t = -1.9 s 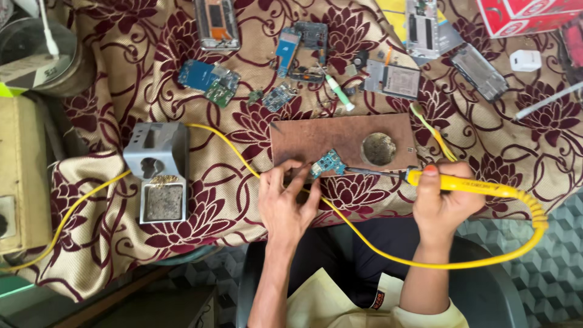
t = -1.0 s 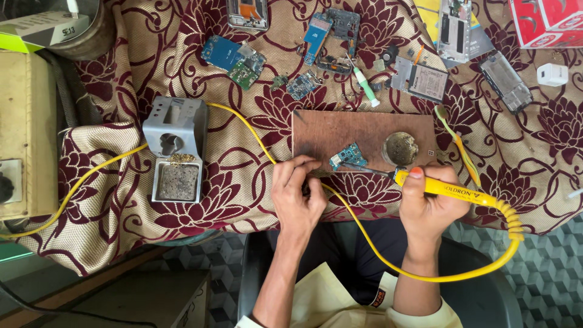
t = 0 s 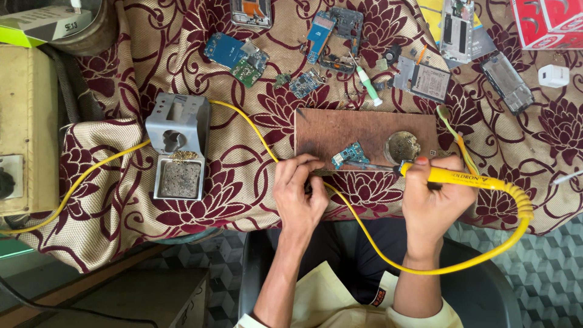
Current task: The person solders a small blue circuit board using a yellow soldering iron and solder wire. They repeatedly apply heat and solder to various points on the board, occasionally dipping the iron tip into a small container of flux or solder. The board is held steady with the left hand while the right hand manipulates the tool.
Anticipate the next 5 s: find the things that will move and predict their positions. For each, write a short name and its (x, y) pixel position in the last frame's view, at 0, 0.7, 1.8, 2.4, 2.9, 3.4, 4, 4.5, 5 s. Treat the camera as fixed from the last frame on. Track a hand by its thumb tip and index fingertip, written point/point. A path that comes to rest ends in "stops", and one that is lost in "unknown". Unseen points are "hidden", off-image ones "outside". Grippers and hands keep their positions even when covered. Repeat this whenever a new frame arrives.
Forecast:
yellow soldering iron: (445, 176) (437, 182) (442, 188) (442, 188) (438, 189) (437, 190) (444, 182) stops
left hand: (312, 176)/(319, 165) (313, 177)/(319, 164) (313, 177)/(320, 166) (312, 178)/(320, 167) (315, 177)/(321, 164) (336, 171)/(329, 163) stops
right hand: (420, 158)/(422, 175) (407, 165)/(415, 176) (421, 169)/(422, 180) (422, 169)/(421, 178) (417, 169)/(419, 180) (414, 169)/(418, 179) (419, 165)/(420, 175) stops

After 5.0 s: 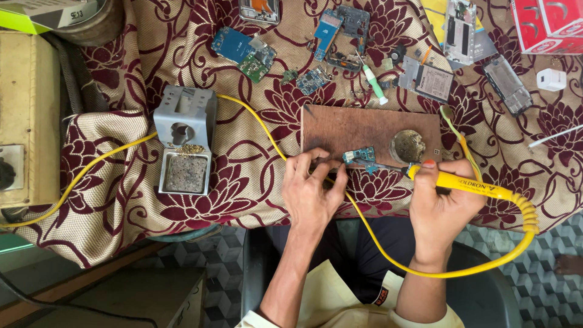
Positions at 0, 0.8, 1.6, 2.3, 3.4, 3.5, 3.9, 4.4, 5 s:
yellow soldering iron: (453, 181) (466, 188) (458, 184) (465, 184) (450, 183) (447, 175) (445, 160) (443, 187) (440, 196)
small blue circuit board: (362, 157) (364, 158) (362, 156) (366, 154) (366, 154) (366, 154) (366, 154) (370, 153) (373, 152)
left hand: (341, 169)/(337, 165) (341, 168)/(338, 164) (337, 160)/(334, 159) (336, 160)/(333, 160) (333, 165)/(329, 163) (333, 161)/(329, 169) (364, 181)/(347, 205) (351, 167)/(319, 134) (341, 170)/(322, 139)
right hand: (428, 163)/(428, 176) (443, 167)/(442, 180) (438, 166)/(434, 178) (444, 165)/(440, 179) (422, 165)/(425, 175) (422, 157)/(425, 169) (420, 145)/(425, 159) (414, 168)/(416, 179) (412, 174)/(416, 184)

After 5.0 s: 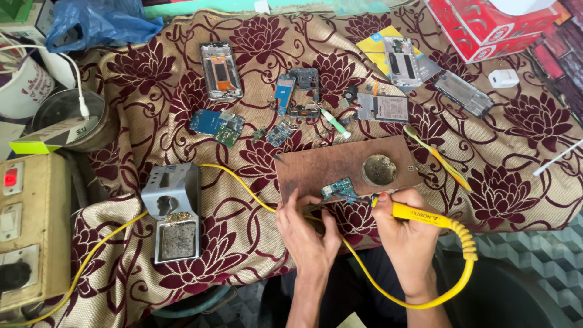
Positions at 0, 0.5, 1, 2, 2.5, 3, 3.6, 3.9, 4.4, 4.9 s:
yellow soldering iron: (412, 213) (404, 208) (383, 218) (400, 224) (413, 221) (408, 215) (409, 197) (405, 188) (384, 149) (393, 170)
small blue circuit board: (340, 189) (336, 187) (323, 171) (327, 181) (329, 181) (328, 182) (327, 183) (328, 185) (325, 169) (322, 166)
left hand: (324, 211)/(296, 188) (330, 216)/(299, 180) (313, 221)/(283, 196) (327, 205)/(307, 191) (324, 203)/(310, 192) (324, 204)/(309, 191) (323, 206)/(307, 191) (323, 206)/(306, 187) (319, 202)/(304, 184) (324, 200)/(308, 187)
right hand: (380, 200)/(387, 207) (374, 195)/(381, 205) (356, 198)/(369, 205) (370, 206)/(379, 213) (384, 202)/(389, 208) (380, 199)/(385, 205) (383, 187)/(387, 200) (378, 177)/(385, 191) (350, 155)/(367, 160) (363, 160)/(375, 162)

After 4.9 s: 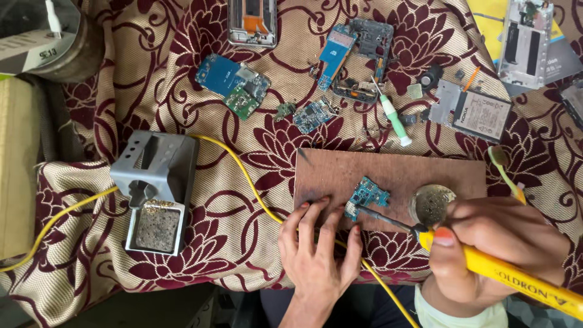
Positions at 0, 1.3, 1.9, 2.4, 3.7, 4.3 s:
yellow soldering iron: (483, 264) (471, 236) outside outside (500, 276) (482, 274)
small blue circuit board: (366, 196) (371, 194) (376, 211) (380, 213) (372, 210) (371, 207)
left hand: (354, 227)/(338, 207) (357, 226)/(322, 198) (345, 223)/(317, 200) (347, 225)/(315, 207) stops
right hand: (439, 231)/(452, 225) (407, 205)/(437, 225) (539, 219)/(543, 237) (531, 209)/(543, 213) (449, 235)/(467, 243) (427, 234)/(448, 239)

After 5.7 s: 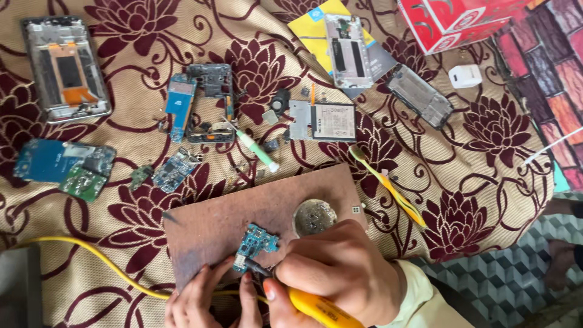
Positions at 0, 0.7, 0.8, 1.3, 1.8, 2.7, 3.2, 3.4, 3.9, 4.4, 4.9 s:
yellow soldering iron: (312, 305) (333, 278) (329, 277) (323, 280) (324, 275) (412, 203) (392, 239) (384, 239) (373, 239) (375, 233) (407, 281)
small blue circuit board: (255, 244) (243, 240) stops
left hand: (246, 271)/(206, 269) (234, 272)/(198, 260) (234, 273)/(197, 261) (232, 271)/(195, 260) (232, 271)/(196, 260) (228, 266)/(188, 263) (229, 272)/(199, 265) (227, 272)/(195, 267) (227, 271)/(195, 266) (228, 267)/(196, 262) (232, 272)/(205, 264)
right hand: (272, 284)/(306, 286) (286, 256)/(300, 254) (285, 256)/(298, 252) (278, 263)/(292, 260) (281, 257)/(294, 246) (371, 183)/(387, 194) (345, 219)/(370, 211) (343, 224)/(368, 217) (326, 221)/(350, 216) (340, 224)/(367, 220) (332, 232)/(353, 238)

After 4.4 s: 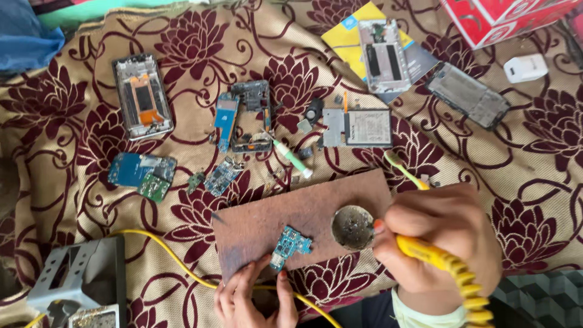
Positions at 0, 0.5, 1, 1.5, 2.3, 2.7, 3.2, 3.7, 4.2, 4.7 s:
yellow soldering iron: (419, 250) (443, 298) (365, 290) (357, 291) (358, 286) (359, 268) (360, 264) (366, 266) (359, 271) (361, 270)
right hand: (382, 238)/(410, 237) (368, 245)/(389, 252) (317, 260)/(347, 274) (312, 266)/(331, 264) (312, 266)/(333, 259) (311, 253)/(328, 257) (312, 248)/(334, 247) (322, 249)/(344, 244) (313, 253)/(336, 248) (317, 252)/(340, 249)

